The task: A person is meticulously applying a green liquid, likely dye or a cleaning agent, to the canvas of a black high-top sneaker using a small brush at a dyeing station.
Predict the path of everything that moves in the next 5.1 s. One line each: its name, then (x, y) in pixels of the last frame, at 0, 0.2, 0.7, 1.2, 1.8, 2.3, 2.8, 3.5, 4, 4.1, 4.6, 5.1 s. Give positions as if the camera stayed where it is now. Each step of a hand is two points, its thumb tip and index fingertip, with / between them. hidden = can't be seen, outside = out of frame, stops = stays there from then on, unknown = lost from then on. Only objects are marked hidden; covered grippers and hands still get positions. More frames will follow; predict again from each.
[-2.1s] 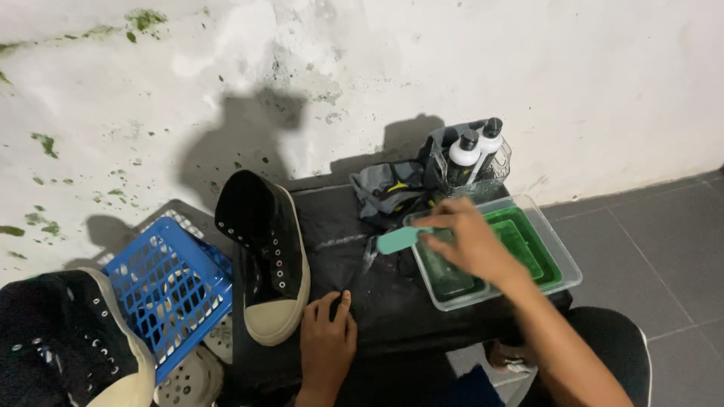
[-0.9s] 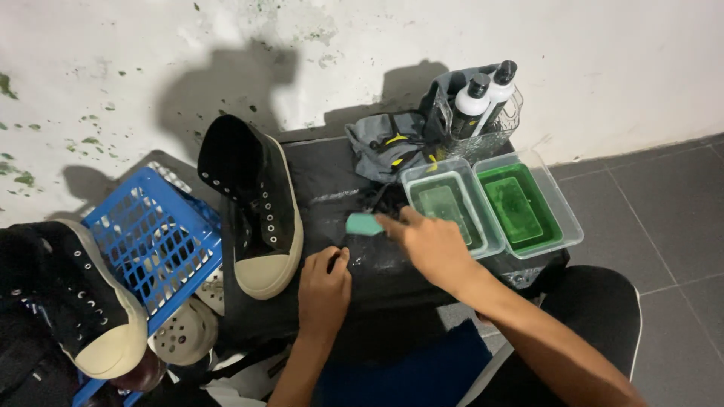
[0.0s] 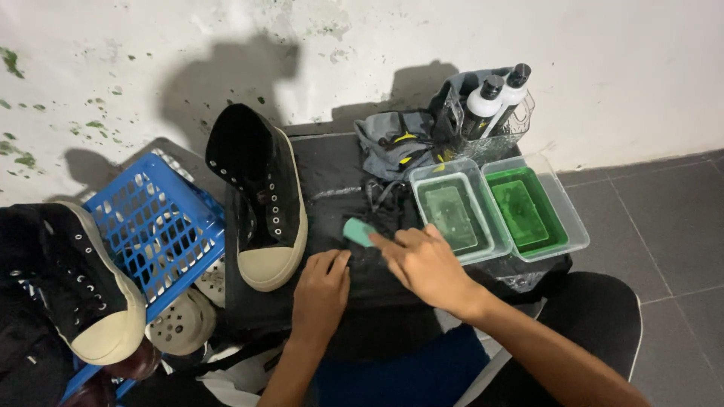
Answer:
small teal scrub brush: (366, 236) (373, 222) (371, 231) (386, 218) (370, 243) (384, 225) (378, 229) (377, 236) (390, 214) (373, 235) (378, 221) (394, 212)
black shoelaces: (377, 206) (379, 203) (378, 205) (366, 230) (374, 215) (376, 205) (376, 208) (379, 208) (379, 200) (377, 208) (382, 202) (368, 233)
left hand: (346, 267)/(349, 252) (344, 268)/(343, 264) (343, 271)/(346, 254) (344, 269)/(345, 265) (345, 267)/(343, 268) (344, 269)/(343, 257) (343, 267)/(341, 269) (344, 272)/(345, 262) stops
right hand: (386, 259)/(371, 235) (392, 243)/(379, 220) (392, 250)/(375, 229) (408, 234)/(391, 214) (392, 253)/(371, 246) (405, 228)/(392, 221) (403, 237)/(385, 228) (394, 239)/(381, 232) (411, 218)/(394, 210) (401, 235)/(376, 230) (402, 229)/(383, 213) (413, 216)/(409, 210)

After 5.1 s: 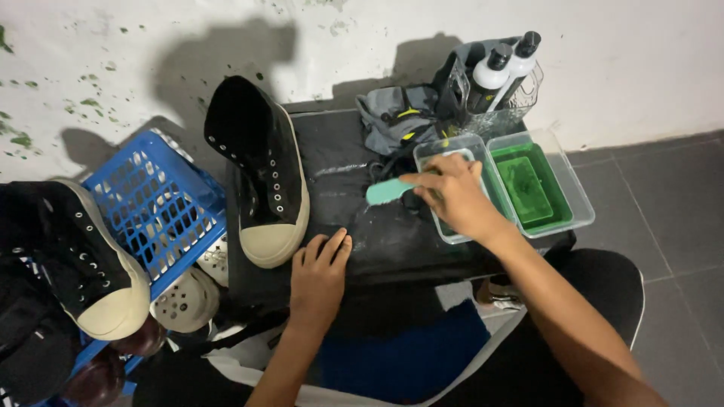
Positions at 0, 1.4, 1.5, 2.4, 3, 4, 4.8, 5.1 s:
small teal scrub brush: (396, 189) (385, 194) (393, 184) (383, 203) (383, 208) (380, 200) stops
black shoelaces: (369, 211) (362, 216) (367, 208) (376, 185) (379, 186) (377, 186) (363, 212) (364, 217)
right hand: (414, 192)/(411, 187) (406, 198)/(396, 195) (411, 190)/(409, 193) (405, 202)/(386, 196) (401, 208)/(383, 197) (404, 203)/(387, 198) (399, 212)/(397, 206) (397, 214)/(400, 215)

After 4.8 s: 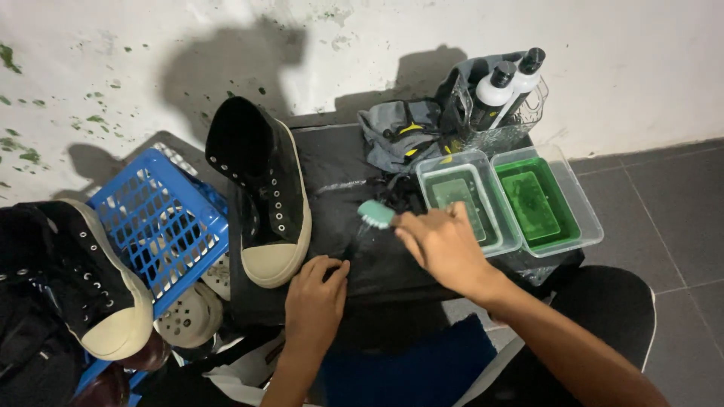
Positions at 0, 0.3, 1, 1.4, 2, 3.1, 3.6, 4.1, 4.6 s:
small teal scrub brush: (385, 217) (382, 221) (385, 222) (373, 240) (379, 231) (371, 244) (378, 234) (370, 245) (385, 223)
black shoelaces: (364, 231) (365, 236) (384, 200) (380, 207) (380, 205) (377, 211) (380, 207) (377, 210) (366, 236)
right hand: (400, 233)/(398, 227) (398, 235)/(401, 236) (401, 237)/(405, 236) (396, 246)/(395, 248) (394, 241)/(393, 242) (387, 256)/(382, 248) (394, 243)/(396, 242) (387, 256)/(387, 251) (403, 232)/(404, 229)

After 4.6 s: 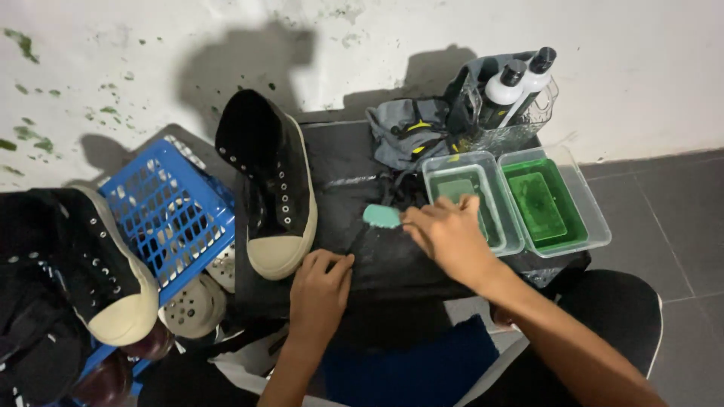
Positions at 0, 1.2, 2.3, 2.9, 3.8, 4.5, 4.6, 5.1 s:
small teal scrub brush: (390, 218) (400, 209) (383, 226) (401, 209) (378, 239) (378, 242) (376, 243) (377, 233)
black shoelaces: (371, 232) (373, 227) (383, 208) (378, 226) (384, 211) stops
left hand: (349, 270)/(353, 255) (347, 265)/(346, 269) (349, 264)/(345, 272) (348, 266)/(347, 269) (348, 266)/(346, 271) (348, 265)/(346, 271) (347, 265)/(345, 272) (341, 273)/(353, 256)
right hand: (408, 228)/(409, 224) (421, 215)/(419, 217) (408, 234)/(393, 224) (418, 216)/(418, 216) (391, 251)/(401, 258) (388, 251)/(393, 250) (389, 253)/(394, 251) (393, 242)/(399, 244)

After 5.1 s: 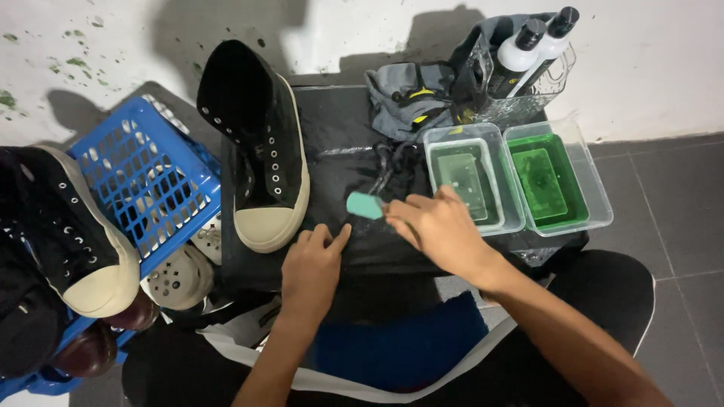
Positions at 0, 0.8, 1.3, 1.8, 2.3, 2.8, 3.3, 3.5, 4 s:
small teal scrub brush: (374, 208) (379, 208) (394, 189) (397, 173) (401, 177) (401, 186) (395, 190) (386, 213) (392, 214)
black shoelaces: (380, 183) (371, 193) (367, 205) (369, 200) (368, 205) (373, 204) (370, 209) (373, 195) (381, 194)
left hand: (334, 249)/(347, 231) (340, 270)/(335, 243) (339, 253)/(331, 253) (350, 242)/(359, 239) (340, 239)/(351, 255) (343, 244)/(345, 235) (343, 244)/(341, 243) (342, 245)/(342, 241) (352, 249)/(352, 236)
right hand: (391, 218)/(396, 220) (402, 217)/(389, 212) (416, 202)/(409, 193) (425, 191)/(414, 178) (418, 192)/(408, 177) (420, 199)/(414, 189) (416, 200)/(408, 188) (406, 221)/(396, 212) (415, 225)/(403, 210)

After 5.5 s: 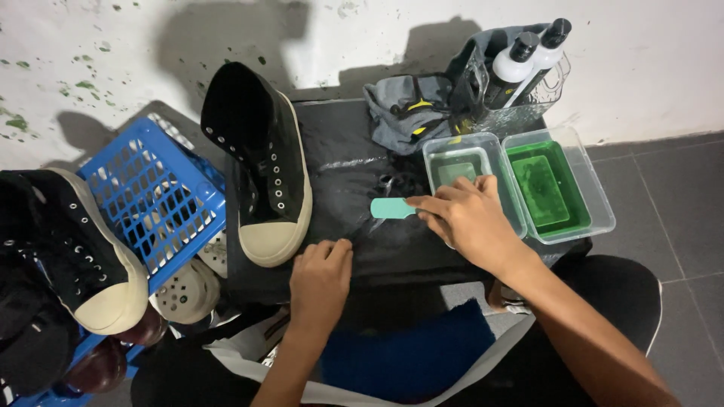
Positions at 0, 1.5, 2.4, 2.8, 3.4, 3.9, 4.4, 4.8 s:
small teal scrub brush: (400, 208) (381, 217) (386, 213) (388, 209) (386, 219) (395, 198) (386, 210) (390, 199)
black shoelaces: (377, 224) (382, 191) (388, 188) (387, 189) (388, 194) (376, 217) (387, 190) (381, 217)
left hand: (350, 253)/(348, 250) (349, 249)/(352, 240) (350, 243)/(353, 236) (351, 246)/(355, 238) (350, 248)/(354, 244) (349, 247)/(354, 242) (352, 246)/(353, 243) (351, 244)/(358, 237)
right hand: (418, 214)/(419, 210) (401, 221)/(386, 213) (404, 220)/(396, 209) (408, 206)/(392, 201) (408, 213)/(388, 213) (413, 200)/(401, 192) (408, 205)/(391, 207) (413, 200)/(398, 197)

